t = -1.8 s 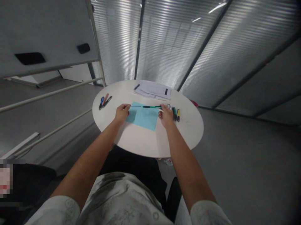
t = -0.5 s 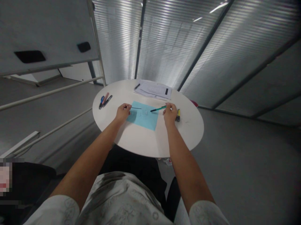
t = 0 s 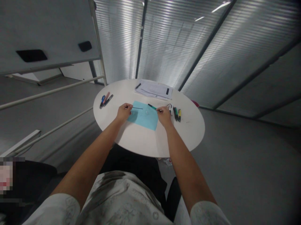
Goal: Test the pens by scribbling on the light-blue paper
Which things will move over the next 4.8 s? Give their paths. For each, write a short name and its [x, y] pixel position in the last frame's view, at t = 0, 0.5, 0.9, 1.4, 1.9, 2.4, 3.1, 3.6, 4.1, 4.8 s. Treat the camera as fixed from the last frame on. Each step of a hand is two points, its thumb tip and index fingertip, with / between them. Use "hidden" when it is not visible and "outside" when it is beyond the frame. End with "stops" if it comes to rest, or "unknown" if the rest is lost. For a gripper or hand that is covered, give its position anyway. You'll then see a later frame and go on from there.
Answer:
green pen barrel with black grip: [154, 108] [151, 110] [150, 111] stops
thin pen ink refill: [136, 108] [138, 110] [140, 112] [141, 111] [147, 106] [146, 111] [146, 111] [144, 113] stops
left hand: [132, 107]/[132, 107] [133, 108]/[133, 108] [135, 109]/[135, 110] [135, 108]/[134, 109] [133, 107]/[133, 108] [134, 109]/[134, 108] [134, 110]/[135, 108] [135, 110]/[135, 108] [139, 114]/[140, 114] [138, 111]/[137, 110]
right hand: [159, 112]/[156, 110] [157, 113]/[153, 112] [147, 114]/[147, 113] [149, 112]/[149, 113] [154, 110]/[153, 111] [152, 113]/[152, 113] [152, 113]/[150, 113] [149, 115]/[147, 113] [140, 116]/[140, 115] [144, 114]/[144, 114]

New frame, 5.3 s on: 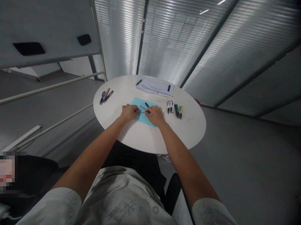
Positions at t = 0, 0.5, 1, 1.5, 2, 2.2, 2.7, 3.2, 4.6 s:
left hand: [139, 112]/[139, 111] [133, 107]/[136, 104] [127, 102]/[129, 100] [129, 104]/[131, 101] stops
right hand: [146, 112]/[146, 112] [153, 106]/[151, 107] [163, 103]/[161, 104] [163, 104]/[161, 104] [154, 109]/[152, 106] [152, 111]/[150, 108] [150, 111]/[150, 108] [153, 109]/[152, 108] [155, 109]/[152, 109]

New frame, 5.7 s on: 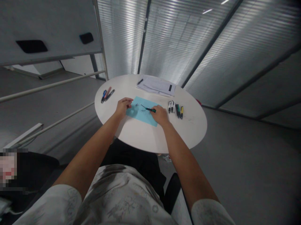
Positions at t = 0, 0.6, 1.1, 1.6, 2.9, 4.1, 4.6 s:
left hand: [131, 103]/[133, 101] [131, 103]/[133, 101] [134, 106]/[135, 104] [143, 112]/[143, 112] [140, 107]/[141, 107] stops
right hand: [151, 111]/[151, 110] [150, 112]/[148, 109] [153, 110]/[148, 106] [146, 110]/[144, 105] [145, 111]/[143, 106] [145, 110]/[142, 105] [143, 111]/[142, 108]

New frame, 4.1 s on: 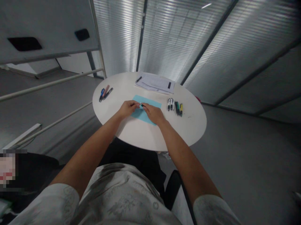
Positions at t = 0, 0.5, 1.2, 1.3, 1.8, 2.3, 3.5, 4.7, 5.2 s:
green pen barrel with black grip: [146, 109] [146, 110] [147, 106] [147, 106] [149, 108] [151, 104] [149, 105] [146, 109] [155, 103]
thin pen ink refill: [139, 105] [139, 106] [141, 103] [142, 103] [145, 105] [146, 101] [136, 103] [135, 101] [150, 95]
right hand: [144, 108]/[141, 103] [142, 109]/[140, 106] [145, 106]/[144, 103] [146, 105]/[144, 102] [147, 108]/[147, 105] [150, 105]/[148, 101] [143, 107]/[142, 99] [142, 108]/[141, 107] [153, 101]/[150, 100]

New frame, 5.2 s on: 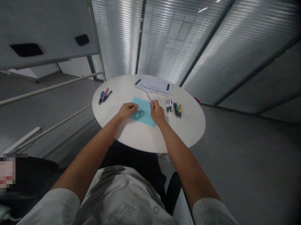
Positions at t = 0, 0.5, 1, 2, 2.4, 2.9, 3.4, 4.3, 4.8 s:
green pen barrel with black grip: [153, 106] [155, 105] [152, 108] [146, 113] [146, 113] [145, 112] [146, 112] [144, 112] [147, 111]
thin pen ink refill: [149, 97] [153, 101] [150, 105] [142, 109] [142, 109] [141, 109] hidden hidden hidden
left hand: [140, 106]/[138, 109] [140, 114]/[143, 110] [139, 113]/[141, 114] [137, 110]/[138, 109] [138, 108]/[138, 109] [137, 108]/[138, 109] [137, 106]/[137, 109] [139, 109]/[139, 109] [137, 107]/[137, 108]
right hand: [151, 103]/[149, 103] [153, 102]/[151, 102] [148, 105]/[148, 105] [142, 111]/[141, 109] [142, 111]/[140, 109] [142, 111]/[139, 109] [142, 110]/[140, 108] [139, 112]/[139, 110] [143, 109]/[143, 107]

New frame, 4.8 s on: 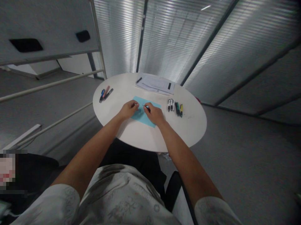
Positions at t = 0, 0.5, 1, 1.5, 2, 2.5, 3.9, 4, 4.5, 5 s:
green pen barrel with black grip: [149, 109] [158, 104] [159, 104] [157, 105] [156, 105] [155, 105] [151, 109] [151, 109] [152, 108] [149, 109]
small pen tip cone: hidden hidden hidden hidden hidden [135, 104] [137, 101] [139, 101] [142, 106] [144, 106]
left hand: [139, 105]/[139, 106] [139, 112]/[142, 110] [137, 110]/[139, 109] [134, 108]/[137, 108] [134, 107]/[137, 107] [133, 106]/[137, 105] [139, 100]/[138, 101] [141, 100]/[140, 100] [144, 103]/[143, 103] [146, 105]/[144, 106]
right hand: [144, 108]/[144, 106] [155, 101]/[153, 98] [157, 100]/[154, 98] [153, 102]/[151, 100] [153, 102]/[151, 100] [152, 103]/[150, 99] [147, 106]/[144, 105] [147, 106]/[145, 105] [149, 105]/[147, 103] [147, 107]/[144, 105]

